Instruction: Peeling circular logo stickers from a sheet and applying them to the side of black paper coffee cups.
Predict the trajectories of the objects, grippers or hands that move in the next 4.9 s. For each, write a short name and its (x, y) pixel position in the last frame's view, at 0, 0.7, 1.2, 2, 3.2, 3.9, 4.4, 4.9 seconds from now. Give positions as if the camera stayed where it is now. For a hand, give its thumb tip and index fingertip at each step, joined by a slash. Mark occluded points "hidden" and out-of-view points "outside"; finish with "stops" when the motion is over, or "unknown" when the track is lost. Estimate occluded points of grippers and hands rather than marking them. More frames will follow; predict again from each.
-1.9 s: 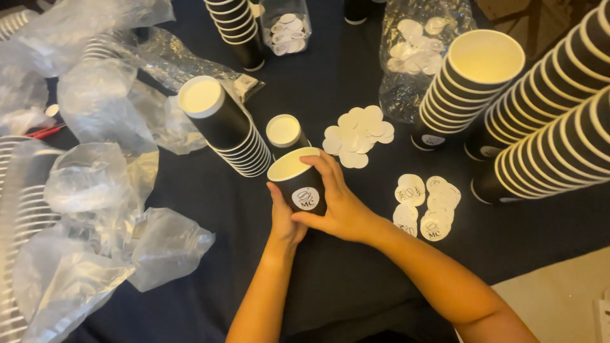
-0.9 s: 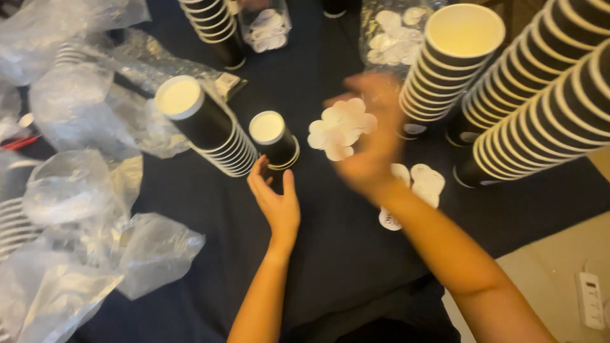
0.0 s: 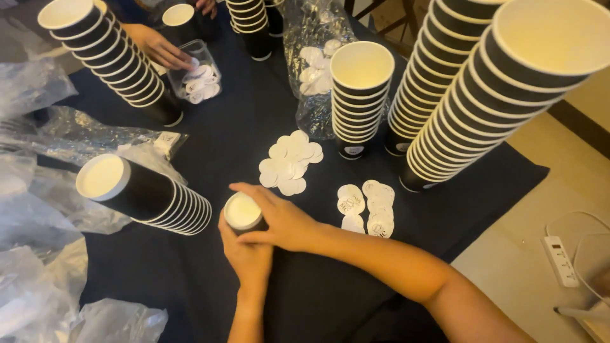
black paper cup: (246, 215) (236, 212) (251, 217) (265, 235) (231, 219) stops
black paper cup: hidden (202, 231) (214, 231) (239, 224) (190, 210) stops
round white logo sticker: hidden hidden hidden hidden hidden (327, 188) (256, 225) (255, 226)
left hand: (273, 223)/(229, 207) (202, 244)/(182, 215) (219, 256)/(201, 213) (224, 236)/(237, 237) (285, 238)/(240, 217) (275, 221)/(238, 216) (255, 229)/(244, 225) (263, 230)/(246, 224)
right hand: (237, 241)/(233, 184) (247, 207)/(249, 182) (262, 234)/(265, 187) (278, 262)/(253, 218) (341, 205)/(342, 184) (325, 185)/(326, 183) (259, 217)/(257, 208) (263, 215)/(261, 205)

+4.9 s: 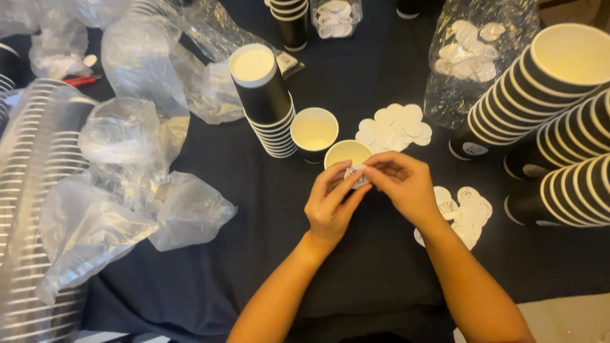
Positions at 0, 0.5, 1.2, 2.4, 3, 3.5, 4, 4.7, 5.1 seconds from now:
round white logo sticker: (356, 175) (357, 169) (357, 163) (358, 166) (359, 165) (359, 166) (359, 164) (361, 177) (352, 167)
left hand: (368, 182)/(359, 169) (364, 176)/(355, 168) (362, 174)/(361, 170) (363, 179)/(362, 175) (361, 178)/(362, 176) (362, 177)/(362, 175) (361, 177)/(362, 175) (370, 186)/(359, 174) (342, 168)/(340, 167)
right hand: (364, 170)/(365, 159) (369, 168)/(372, 156) (368, 173)/(365, 167) (366, 178)/(368, 171) (366, 178)/(368, 171) (365, 177)/(367, 171) (367, 178)/(368, 170) (363, 178)/(366, 176) (379, 162)/(383, 162)

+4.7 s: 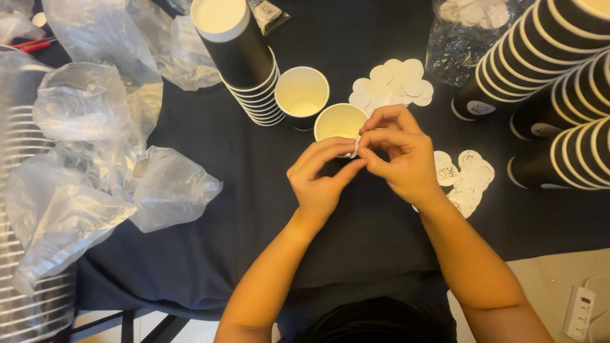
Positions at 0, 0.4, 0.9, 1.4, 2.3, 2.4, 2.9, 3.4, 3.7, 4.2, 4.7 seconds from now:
black paper cup: (341, 126) (341, 126) (341, 126) (341, 126) (341, 144) (343, 141) (351, 143) (354, 139) (350, 137) (357, 156) (342, 147)
round white logo sticker: (356, 147) (345, 136) (362, 164) (374, 157) (393, 107) (385, 107) (416, 67) (396, 65) (390, 71) (389, 111) (380, 109)
round white sticker backing: hidden (365, 131) (397, 101) (379, 99) hidden hidden hidden hidden hidden hidden hidden
left hand: (366, 157)/(353, 145) (334, 137)/(332, 137) (352, 157)/(320, 138) (350, 168)/(294, 125) (349, 150)/(341, 113) (342, 150)/(336, 106) (360, 167)/(346, 121) (365, 167)/(350, 119) (357, 152)/(345, 118) (353, 182)/(354, 131) (339, 171)/(340, 122)
right hand: (357, 148)/(361, 145) (376, 129)/(379, 129) (407, 103)/(404, 100) (381, 153)/(380, 147) (401, 117)/(393, 105) (390, 127)/(390, 103) (377, 131)/(423, 70) (363, 155)/(410, 71) (369, 138)/(404, 77) (380, 121)/(385, 111) (377, 113)/(382, 109)

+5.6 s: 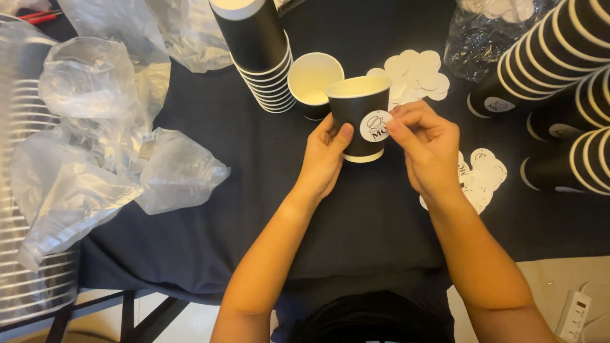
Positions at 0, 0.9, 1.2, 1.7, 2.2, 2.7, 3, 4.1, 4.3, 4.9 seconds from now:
black paper cup: (360, 118) (356, 114) (354, 113) (353, 114) (355, 112) (369, 112) (373, 122) outside outside outside
left hand: (355, 120)/(354, 101) (351, 122)/(346, 97) (350, 123)/(343, 96) (356, 126)/(341, 97) (359, 126)/(343, 96) (354, 125)/(352, 97) (355, 129)/(363, 105) (336, 129)/(308, 108) (342, 116)/(289, 95) (345, 117)/(286, 87)
right hand: (386, 125)/(390, 131) (378, 127)/(377, 130) (376, 127)/(376, 131) (376, 126)/(378, 132) (365, 127)/(387, 127) (375, 126)/(415, 86) (417, 117)/(405, 84) (557, 40)/outside outside (393, 101)/(399, 85)

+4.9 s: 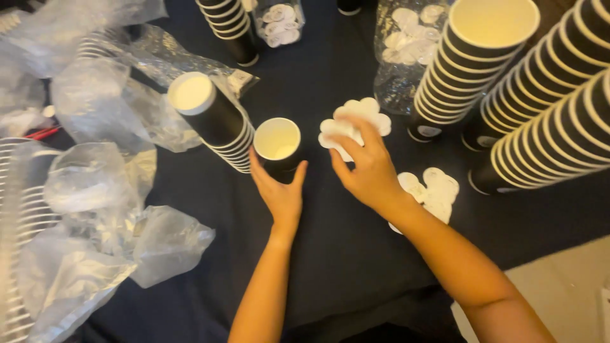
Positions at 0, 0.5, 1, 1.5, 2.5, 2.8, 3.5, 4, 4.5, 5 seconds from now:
round white logo sticker: hidden hidden (408, 174) (342, 156) (311, 168) stops
left hand: (304, 162)/(249, 147) (294, 159)/(258, 142) (287, 161)/(246, 146) (283, 172)/(279, 162) (317, 176)/(311, 173) stops
right hand: (330, 142)/(330, 130) (403, 211)/(399, 169) (407, 176)/(403, 174) (347, 156)/(348, 149) (326, 161)/(330, 157) (327, 161)/(326, 159) (323, 171)/(323, 168) stops

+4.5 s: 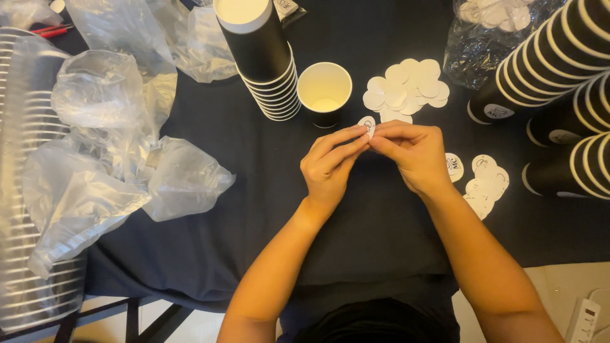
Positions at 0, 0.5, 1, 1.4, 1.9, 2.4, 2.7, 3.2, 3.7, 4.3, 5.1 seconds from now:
left hand: (367, 143)/(368, 137) (366, 143)/(367, 137) (367, 143)/(368, 138) (367, 142)/(367, 137) (367, 142)/(367, 137) (368, 143)/(368, 137) (367, 142)/(368, 136) (367, 143)/(368, 137) (367, 142)/(368, 138) (369, 143)/(368, 137) (345, 127)/(344, 128)
right hand: (370, 140)/(372, 135) (368, 140)/(369, 134) (369, 140)/(370, 135) (369, 139)/(368, 135) (370, 138)/(368, 135) (370, 138)/(368, 135) (370, 138)/(369, 136) (371, 138)/(369, 136) (370, 138)/(369, 134) (371, 138)/(371, 138) (386, 120)/(388, 119)

